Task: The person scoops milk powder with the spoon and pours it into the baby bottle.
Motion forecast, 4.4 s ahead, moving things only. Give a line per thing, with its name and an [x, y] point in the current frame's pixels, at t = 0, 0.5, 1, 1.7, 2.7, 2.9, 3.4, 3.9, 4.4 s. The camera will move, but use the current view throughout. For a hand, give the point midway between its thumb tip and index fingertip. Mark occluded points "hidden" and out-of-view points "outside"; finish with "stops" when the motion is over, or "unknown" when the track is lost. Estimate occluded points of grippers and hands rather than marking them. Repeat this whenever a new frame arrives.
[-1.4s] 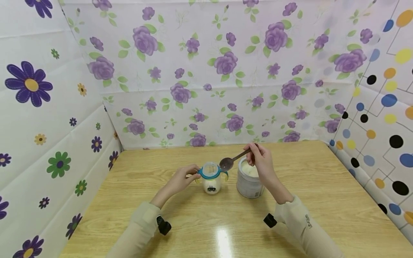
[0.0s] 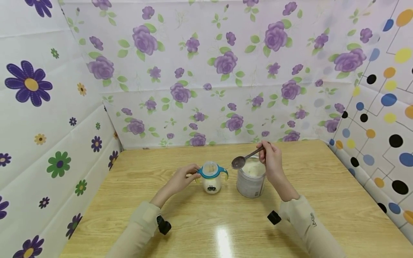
dark brown spoon: [249, 156] [251, 156] [254, 155] [257, 156] [258, 159] [258, 161] stops
right hand: [257, 143] [259, 143] [263, 143] [266, 144] [265, 146] [265, 147] [264, 151] [265, 152] [268, 151]

